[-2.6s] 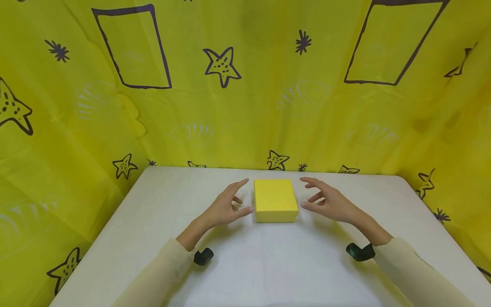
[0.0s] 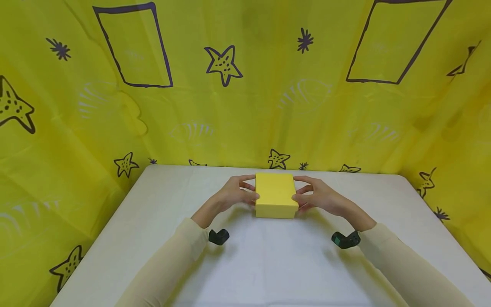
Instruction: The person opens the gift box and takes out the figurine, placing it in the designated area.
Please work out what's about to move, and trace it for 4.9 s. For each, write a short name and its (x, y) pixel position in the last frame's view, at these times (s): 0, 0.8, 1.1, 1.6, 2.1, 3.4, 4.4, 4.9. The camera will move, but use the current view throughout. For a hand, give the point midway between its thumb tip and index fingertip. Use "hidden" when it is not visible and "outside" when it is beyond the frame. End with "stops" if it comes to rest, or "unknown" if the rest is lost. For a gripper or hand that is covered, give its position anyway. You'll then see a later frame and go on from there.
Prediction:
yellow gift box lid: (276, 191) (277, 177) (276, 174) (277, 168) (276, 164) (277, 166) (274, 171) (264, 175)
left hand: (261, 186) (262, 174) (261, 172) (261, 166) (259, 156) (259, 169) (255, 175) (246, 180)
right hand: (298, 189) (300, 174) (299, 172) (300, 163) (302, 155) (302, 168) (300, 175) (288, 180)

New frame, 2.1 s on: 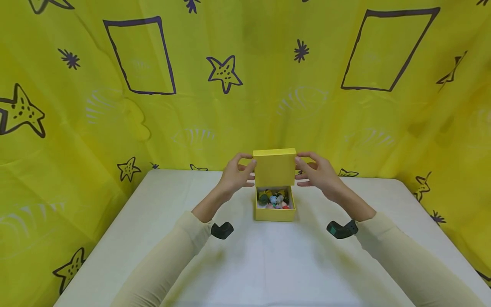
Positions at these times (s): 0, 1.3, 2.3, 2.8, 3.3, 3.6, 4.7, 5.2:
yellow gift box lid: (275, 167) (276, 169) (273, 174) (263, 178) (244, 181) (235, 183) (206, 196) (201, 202)
left hand: (258, 160) (258, 172) (255, 178) (246, 182) (226, 186) (218, 188) (190, 200) (185, 205)
right hand: (300, 158) (300, 171) (298, 178) (287, 182) (267, 185) (258, 187) (227, 198) (220, 205)

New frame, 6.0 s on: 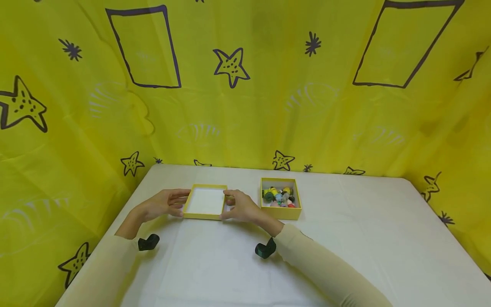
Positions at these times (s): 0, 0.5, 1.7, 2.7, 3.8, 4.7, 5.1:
left hand: (190, 204) (190, 205) (190, 196) (207, 184) (234, 184) (255, 189) (256, 189)
right hand: (224, 205) (225, 206) (227, 197) (242, 189) (279, 183) (288, 188) (285, 191)

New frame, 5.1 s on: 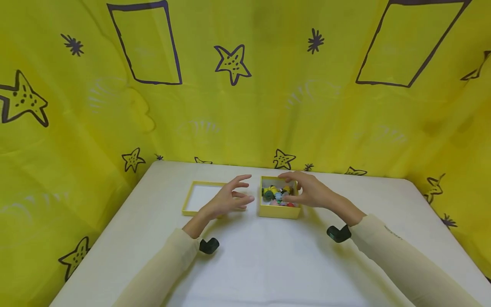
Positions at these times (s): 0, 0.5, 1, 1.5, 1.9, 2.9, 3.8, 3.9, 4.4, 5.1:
small gray figurine: hidden hidden hidden hidden (286, 192) (289, 185) (307, 179) (310, 179) (318, 182) (326, 189)
left hand: (256, 188) (265, 191) stops
right hand: (285, 190) (285, 190) (286, 194) (285, 196) (286, 195) (291, 187) (309, 180) (313, 181) (321, 183) (328, 190)

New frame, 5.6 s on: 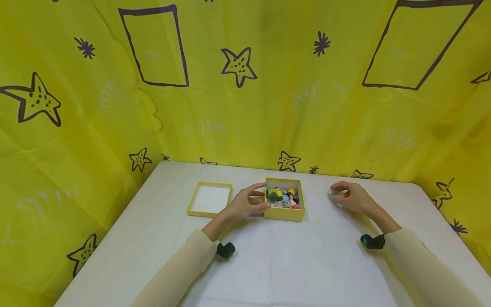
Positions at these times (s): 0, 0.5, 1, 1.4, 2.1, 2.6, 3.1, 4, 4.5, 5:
right hand: (335, 195) (335, 196) (336, 196) (337, 195) (338, 189) (331, 182) (327, 175) (303, 175) (293, 181) (288, 192)

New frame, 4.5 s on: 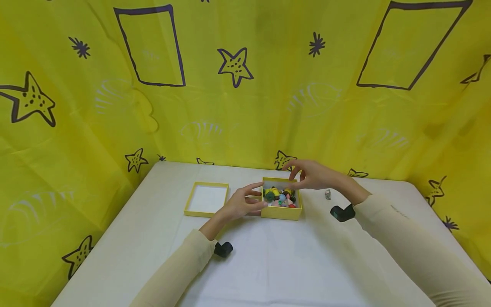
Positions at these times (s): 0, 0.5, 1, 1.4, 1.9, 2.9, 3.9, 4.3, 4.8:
small pale blue figurine: (282, 198) (282, 198) (282, 198) (282, 198) (282, 198) (281, 198) (283, 194) (287, 188) (292, 185)
right hand: (289, 181) (285, 191) (283, 197) (283, 199) (284, 201) (285, 200) (285, 196) (290, 190) (295, 189)

